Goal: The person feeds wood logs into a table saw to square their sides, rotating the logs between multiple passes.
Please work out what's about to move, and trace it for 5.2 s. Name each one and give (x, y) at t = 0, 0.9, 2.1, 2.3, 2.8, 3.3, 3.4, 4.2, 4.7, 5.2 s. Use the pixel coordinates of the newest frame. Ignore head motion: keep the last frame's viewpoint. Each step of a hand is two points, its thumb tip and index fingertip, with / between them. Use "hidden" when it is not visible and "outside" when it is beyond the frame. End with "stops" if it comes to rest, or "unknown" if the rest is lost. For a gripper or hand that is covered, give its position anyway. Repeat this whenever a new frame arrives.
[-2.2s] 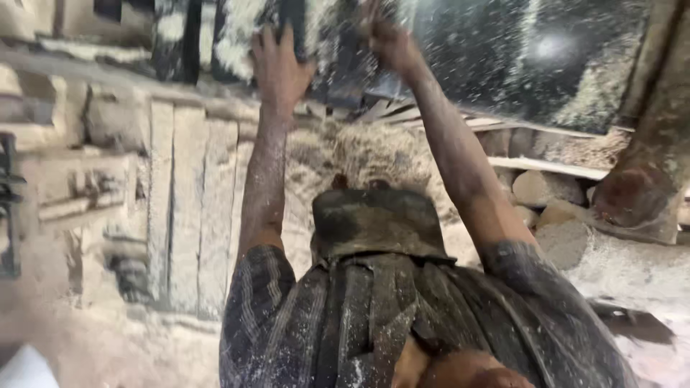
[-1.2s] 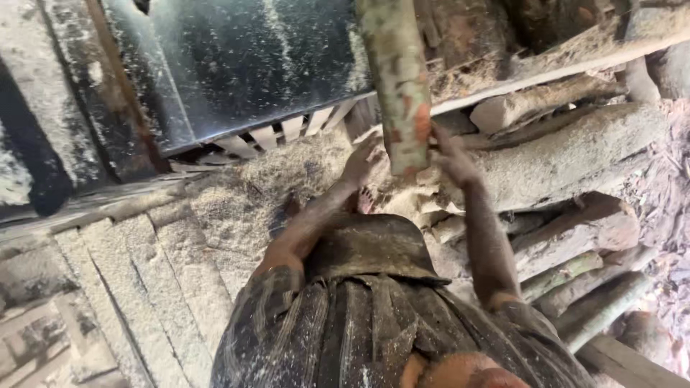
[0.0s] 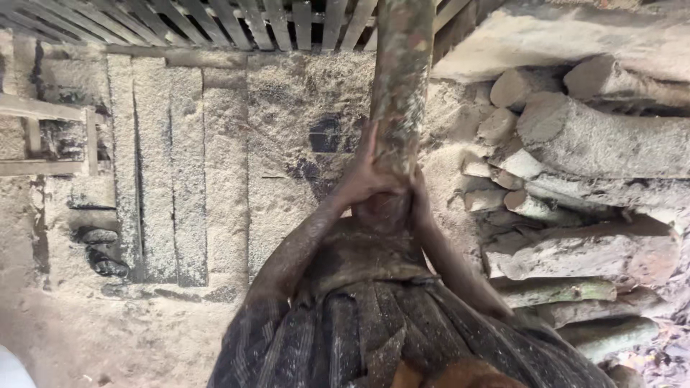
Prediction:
pale mottled log with reddish patches: (399, 102) (376, 150) (387, 31) outside outside (377, 109) (378, 120) (359, 167) (365, 146) (370, 102)
left hand: (406, 191)/(373, 120) (351, 223)/(344, 214) (354, 133)/(347, 134) (359, 77)/(355, 85) outside (322, 177)/(363, 169) (318, 198)/(357, 187) (348, 290)/(332, 232) (351, 275)/(338, 220) (356, 238)/(340, 189)
right hand: (413, 179)/(410, 163) (347, 239)/(379, 210) (357, 146)/(388, 125) (366, 94)/(386, 80) outside (372, 188)/(405, 141) (360, 197)/(402, 146) (338, 245)/(391, 190) (344, 232)/(396, 179) (347, 196)/(399, 140)

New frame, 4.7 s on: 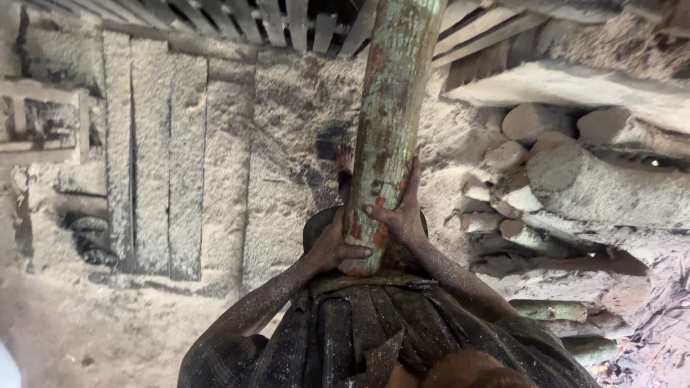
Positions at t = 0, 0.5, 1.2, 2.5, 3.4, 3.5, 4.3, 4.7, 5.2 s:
pale mottled log with reddish patches: (390, 124) (399, 78) (400, 9) outside hidden hidden outside (408, 61) (374, 167)
left hand: (370, 256)/(354, 202) (375, 218)/(358, 170) (377, 154)/(365, 102) (428, 6)/outside (405, 13)/outside (390, 45)/(355, 4) outside (393, 98)/(396, 94) (362, 289)/(352, 266)
right hand: (366, 210)/(419, 160) (372, 172)/(426, 119) (380, 142)/(428, 77) outside outside outside outside (407, 99)/(439, 57) (369, 295)/(398, 253)

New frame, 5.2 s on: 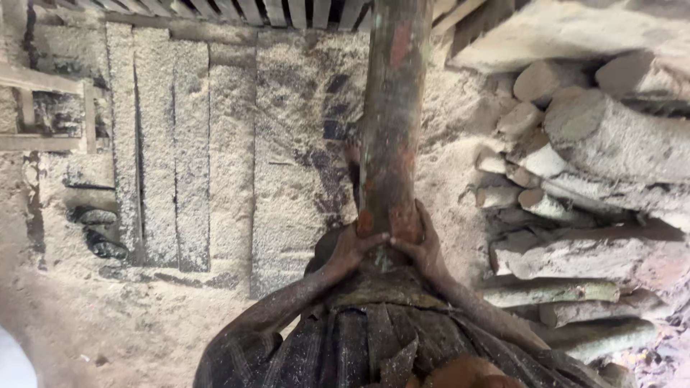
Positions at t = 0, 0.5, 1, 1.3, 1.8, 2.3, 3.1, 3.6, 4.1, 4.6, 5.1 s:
pale mottled log with reddish patches: (394, 113) (399, 112) (401, 74) (409, 31) outside outside outside outside (459, 6) (400, 153) (374, 167)
left hand: (387, 236)/(375, 220) (388, 232)/(373, 210) (385, 206)/(370, 185) (391, 177)/(376, 155) (404, 102)/(369, 66) (422, 11)/outside (427, 5)/outside outside (424, 34)/(411, 38) (373, 226)/(370, 203) (380, 271)/(355, 212)
right hand: (394, 239)/(421, 201) (393, 236)/(419, 195) (391, 211)/(419, 168) (395, 180)/(424, 138) (408, 108)/(439, 65) (439, 9)/outside outside outside outside (383, 155)/(416, 116) (373, 171)/(406, 130)

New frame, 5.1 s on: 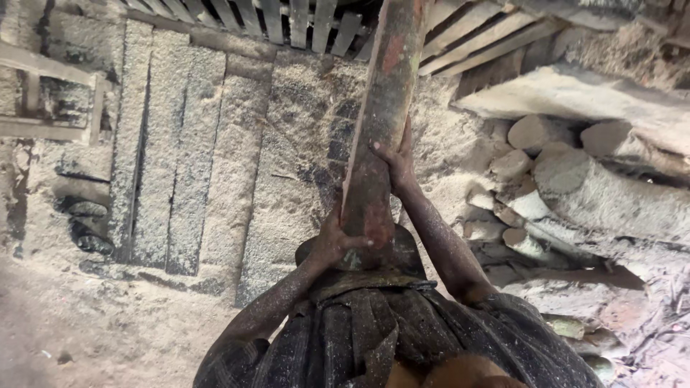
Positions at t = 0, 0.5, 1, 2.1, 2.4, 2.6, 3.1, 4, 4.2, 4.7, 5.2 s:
pale mottled log with reddish patches: (384, 124) (383, 76) outside outside outside outside hidden hidden hidden hidden hidden
dark mossy log with an orange scar: hidden hidden hidden hidden hidden hidden (616, 49) (502, 103) (455, 148) (390, 114) (410, 39)
left hand: (375, 247)/(352, 191) (368, 235)/(340, 173) (375, 139)/(347, 84) (348, 7)/outside (403, 48)/(393, 30) (478, 43)/(470, 26) (616, 28)/outside (423, 129)/(436, 121) (390, 204)/(398, 183) (374, 247)/(369, 198) (386, 183)/(378, 142)
right hand: (375, 147)/(408, 114) (372, 136)/(404, 102) (390, 102)/(414, 66) (630, 67)/(669, 66) (583, 126)/(623, 124) (622, 72)/(665, 72) (624, 83)/(670, 62) (463, 185)/(513, 136) (426, 252)/(464, 195) (379, 235)/(421, 176) (392, 176)/(438, 116)

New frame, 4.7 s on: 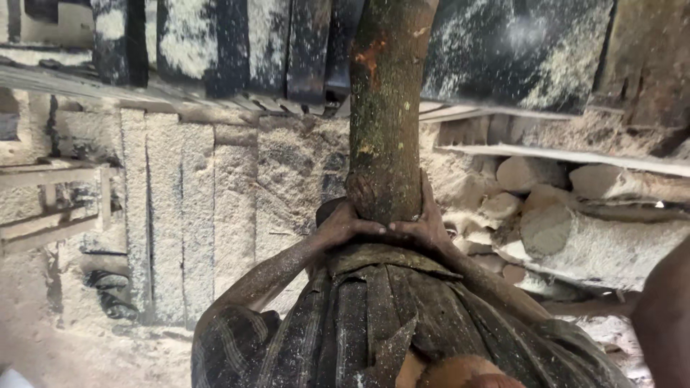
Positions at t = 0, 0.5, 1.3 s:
dark mossy log with an orange scar: (388, 102) (399, 46) outside
left hand: (384, 236)/(377, 195) (391, 175)/(381, 143) (401, 65)/(389, 53)
right hand: (389, 230)/(425, 172) (396, 171)/(434, 114) (413, 58)/outside

